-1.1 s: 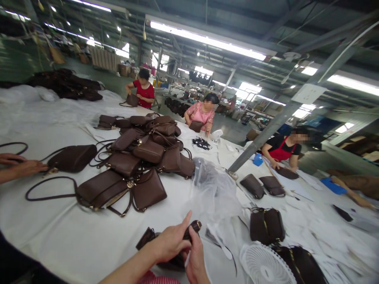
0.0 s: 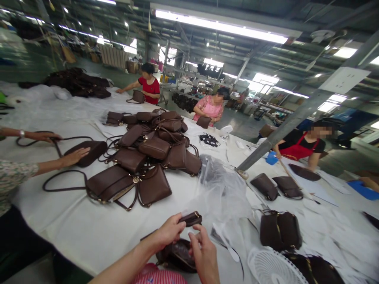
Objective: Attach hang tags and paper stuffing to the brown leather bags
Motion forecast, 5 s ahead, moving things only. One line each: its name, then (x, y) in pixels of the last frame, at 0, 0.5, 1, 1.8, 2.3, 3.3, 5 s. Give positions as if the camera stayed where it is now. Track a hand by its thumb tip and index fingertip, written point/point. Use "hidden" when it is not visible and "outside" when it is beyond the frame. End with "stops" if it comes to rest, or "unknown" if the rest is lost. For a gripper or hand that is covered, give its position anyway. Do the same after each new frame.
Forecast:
brown leather bag with hang tag: (178, 254) (181, 255) (183, 253) (187, 254) (190, 257) (185, 255) (195, 239)
white paper strip: (193, 243) (195, 235) (193, 230) (196, 237) (194, 244) hidden hidden
left hand: (190, 225)/(192, 220) (194, 235)/(199, 233) (193, 226)/(193, 238) (188, 238)/(192, 241) (188, 239)/(191, 240) (194, 229)/(191, 232) (196, 245)/(202, 250)
right hand: (187, 231)/(189, 229) (194, 236)/(192, 245) (193, 232)/(190, 234) (199, 229)/(197, 229) (203, 227)/(199, 232) (190, 226)/(196, 202) (198, 242)/(186, 230)

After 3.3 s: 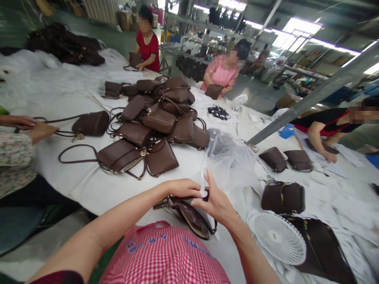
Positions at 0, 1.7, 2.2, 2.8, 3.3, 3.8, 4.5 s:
brown leather bag with hang tag: (192, 217) (201, 204) (202, 203) (202, 202) (206, 203) (211, 208) (209, 206)
left hand: (201, 197)/(198, 200) (201, 208)/(206, 211) (197, 218)/(195, 223) (197, 208)/(196, 211) (212, 216)/(214, 211) (207, 197)/(209, 199) (202, 196)/(202, 193)
right hand: (197, 195)/(204, 173) (203, 206)/(193, 197) unknown

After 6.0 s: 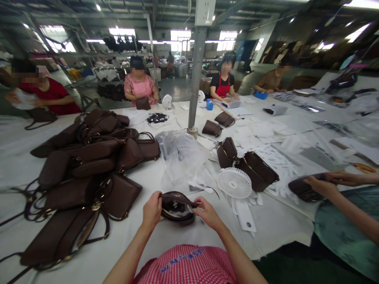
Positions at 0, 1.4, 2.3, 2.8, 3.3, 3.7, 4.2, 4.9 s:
brown leather bag with hang tag: (177, 208) (173, 207) (173, 215) (183, 220) (180, 221) (178, 219) (178, 222) (178, 219)
left hand: (159, 198)/(162, 195) (186, 210)/(187, 209) (174, 209)/(175, 213) (160, 209)/(161, 213) (164, 214)/(166, 218) (163, 215)/(161, 219) (163, 224)/(162, 228) (163, 222)/(165, 221)
right hand: (194, 210)/(194, 205) (191, 209)/(191, 211) (182, 218)/(184, 216) (199, 218)/(202, 219) (187, 216)/(180, 205) (183, 214)/(172, 206) (176, 220)/(173, 214) (176, 223)/(174, 216)

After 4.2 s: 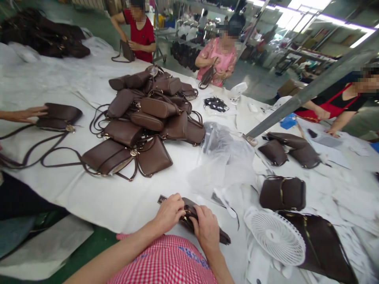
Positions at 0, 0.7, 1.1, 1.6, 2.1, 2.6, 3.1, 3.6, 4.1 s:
brown leather bag with hang tag: (197, 221) (197, 218) (200, 221) (200, 222) (204, 226) (206, 226) stops
left hand: (183, 211)/(182, 215) (184, 209)/(184, 208) (185, 220)/(192, 216) (183, 219)/(190, 214) (184, 221)/(191, 217) (188, 225)/(194, 219) (196, 225)/(198, 218) (198, 223)/(203, 223) (193, 228)/(202, 220)
right hand: (194, 215)/(193, 208) (193, 218)/(193, 209) (194, 223)/(192, 215) (195, 223)/(194, 215) (196, 226)/(193, 214) (208, 229)/(207, 226) stops

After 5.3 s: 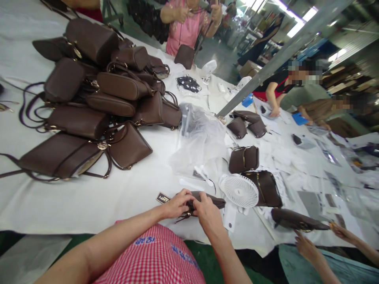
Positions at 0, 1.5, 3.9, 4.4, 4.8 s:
brown leather bag with hang tag: (199, 204) (202, 201) (236, 139) stops
brown leather bag with long strap: (130, 147) (130, 147) (130, 147) (128, 151) (140, 201)
left hand: (188, 210)/(198, 205) (197, 207)/(197, 208) (118, 170)/(118, 168) (133, 140)/(127, 135) (146, 182)/(143, 172)
right hand: (198, 207)/(193, 206) (210, 208)/(205, 208) unknown

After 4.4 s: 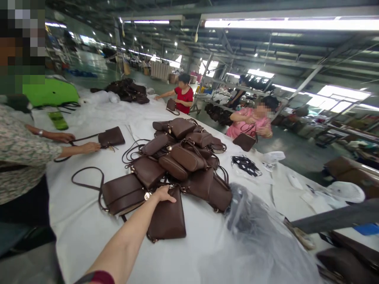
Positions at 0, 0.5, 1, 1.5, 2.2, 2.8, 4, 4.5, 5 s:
brown leather bag with long strap: (166, 215) outside outside outside outside outside outside outside outside
left hand: (175, 204)/(173, 194) (165, 277)/(168, 256) outside/(164, 279) outside unknown

